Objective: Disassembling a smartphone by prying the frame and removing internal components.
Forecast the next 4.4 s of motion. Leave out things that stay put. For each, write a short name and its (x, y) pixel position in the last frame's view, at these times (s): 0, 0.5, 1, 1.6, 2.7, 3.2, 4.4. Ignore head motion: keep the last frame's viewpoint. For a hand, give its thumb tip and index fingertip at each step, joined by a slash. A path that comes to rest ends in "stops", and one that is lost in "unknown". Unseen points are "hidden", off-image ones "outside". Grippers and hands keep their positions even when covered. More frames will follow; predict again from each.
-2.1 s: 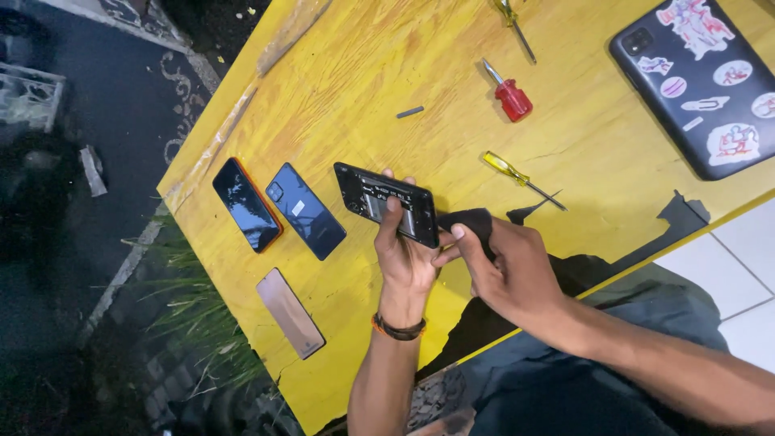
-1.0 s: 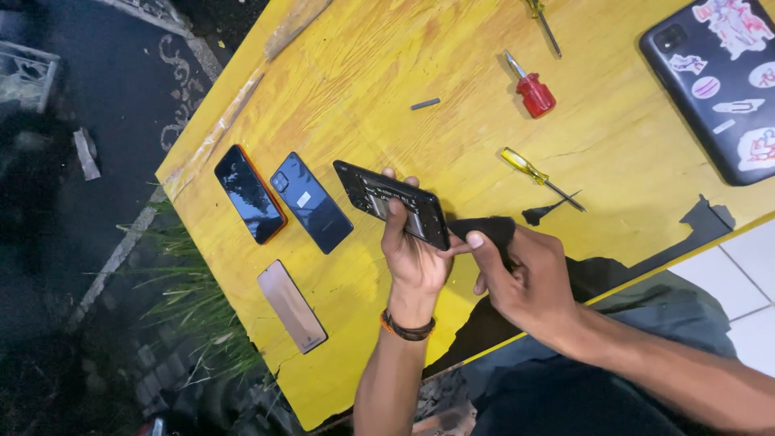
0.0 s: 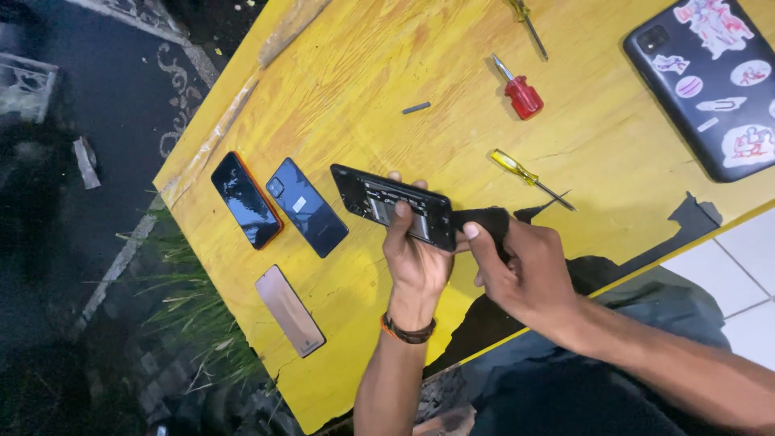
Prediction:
dark metal pry spatula: (494, 228) (496, 235) (495, 234) (490, 230) (492, 236) (487, 241) (478, 249)
left hand: (403, 206)/(396, 177) (393, 207)/(384, 176) (399, 207)/(387, 175) (400, 204)/(393, 176) (399, 211)/(391, 182) (394, 213)/(384, 181) (387, 217)/(380, 186)
right hand: (478, 229)/(467, 254) (482, 236)/(477, 269) (481, 235)/(481, 274) (472, 234)/(480, 273) (467, 232)/(460, 268) (464, 236)/(455, 263) (448, 254)/(438, 260)

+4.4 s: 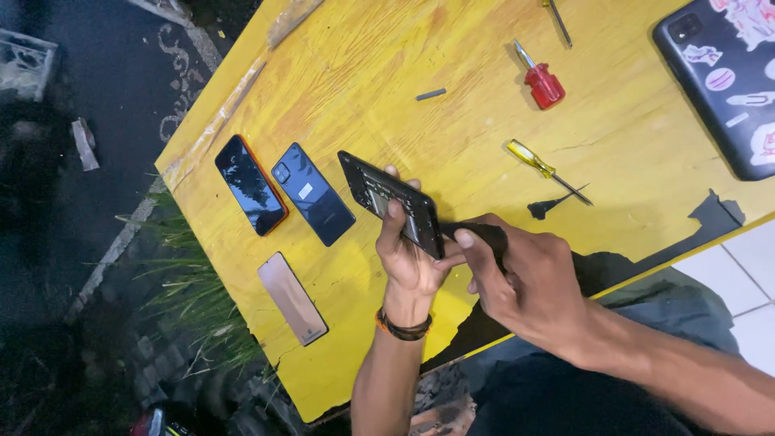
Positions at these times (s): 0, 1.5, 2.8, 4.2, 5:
opened black smartphone with exposed battery: (391, 203) (428, 177) (375, 178) (393, 175) (397, 172)
dark metal pry spatula: (492, 240) (559, 181) (495, 234) stops
yellow-handled screwdriver: (546, 170) (546, 170) (509, 159) (489, 227) (490, 223)
left hand: (397, 205)/(389, 173) (465, 226)/(461, 232) (340, 187)/(387, 146) (356, 180)/(403, 146) (358, 176)/(407, 140)
right hand: (464, 243)/(451, 250) (506, 176)/(509, 168) (518, 164)/(512, 140) (501, 237)/(509, 215) (498, 227)/(514, 211)

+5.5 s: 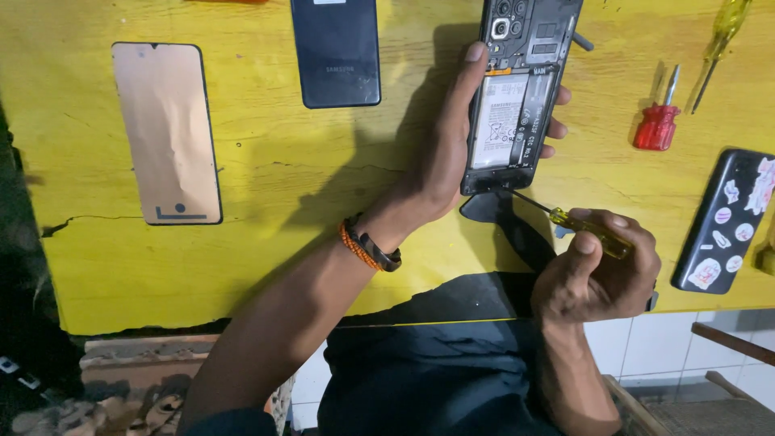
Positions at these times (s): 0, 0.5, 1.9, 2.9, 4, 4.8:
right hand: (596, 239)/(616, 227) (577, 233)/(600, 209) (593, 249)/(618, 236) (589, 260)/(602, 220) (603, 253)/(625, 221) (599, 242)/(633, 222)

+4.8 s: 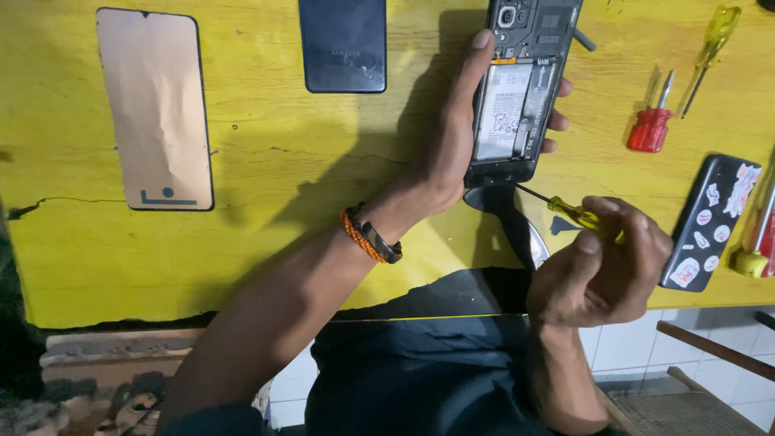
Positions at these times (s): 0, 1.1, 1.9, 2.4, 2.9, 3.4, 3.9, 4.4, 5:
right hand: (601, 239)/(636, 220) (602, 242)/(625, 214) (600, 244)/(600, 210) (605, 241)/(647, 233) (579, 229)/(610, 220) (582, 227)/(610, 219) (581, 228)/(610, 221) (581, 230)/(593, 216) (589, 231)/(613, 207)

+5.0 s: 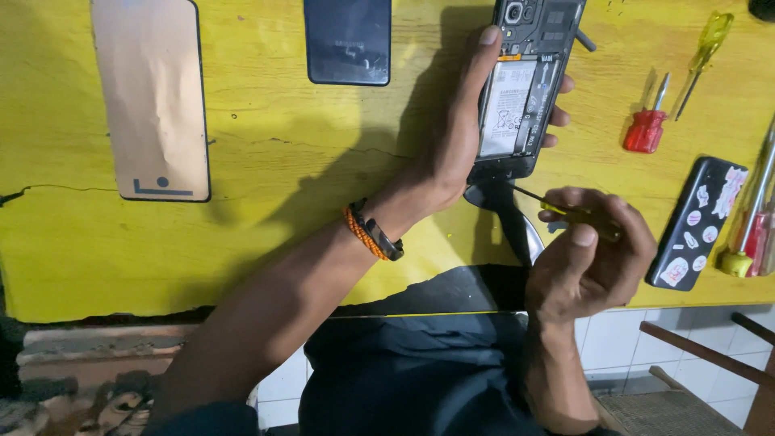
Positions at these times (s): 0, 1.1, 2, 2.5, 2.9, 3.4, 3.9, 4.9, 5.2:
yellow-handled screwdriver: (566, 213) (544, 206) (538, 203) (565, 194) (563, 194) (564, 195) (561, 195) (582, 207) (618, 194)
right hand: (590, 228)/(614, 204) (582, 237)/(601, 216) (552, 239)/(577, 207) (599, 223)/(635, 201) (596, 224)/(630, 205) (597, 224)/(630, 205) (595, 221)/(624, 204) (608, 237)/(611, 200) (662, 226)/(665, 192)

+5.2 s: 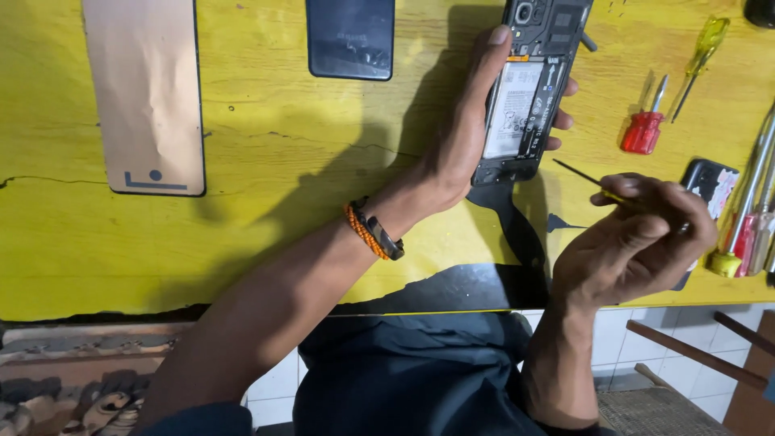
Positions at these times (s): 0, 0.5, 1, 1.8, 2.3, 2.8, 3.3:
opened black smartphone with exposed battery: (530, 81) (531, 82) (530, 83) (527, 67) (500, 45) (505, 53) (494, 91)
dark metal pry spatula: (509, 212) (509, 212) (509, 212) (542, 220) (586, 235) (562, 255) (626, 252)
yellow-handled screwdriver: (618, 196) (600, 197) (598, 189) (595, 179) stops
left hand: (501, 38)/(566, 55) (504, 39)/(565, 52) (504, 37)/(562, 52) (536, 29)/(567, 42) (515, 21)/(522, 16) (504, 21)/(544, 45) (508, 67)/(530, 16)
right hand: (664, 229)/(666, 195) (638, 227)/(645, 194) (616, 190)/(627, 173) (506, 221)/(532, 197) (536, 243)/(573, 205) (518, 263)/(537, 219) (569, 219)/(531, 185)

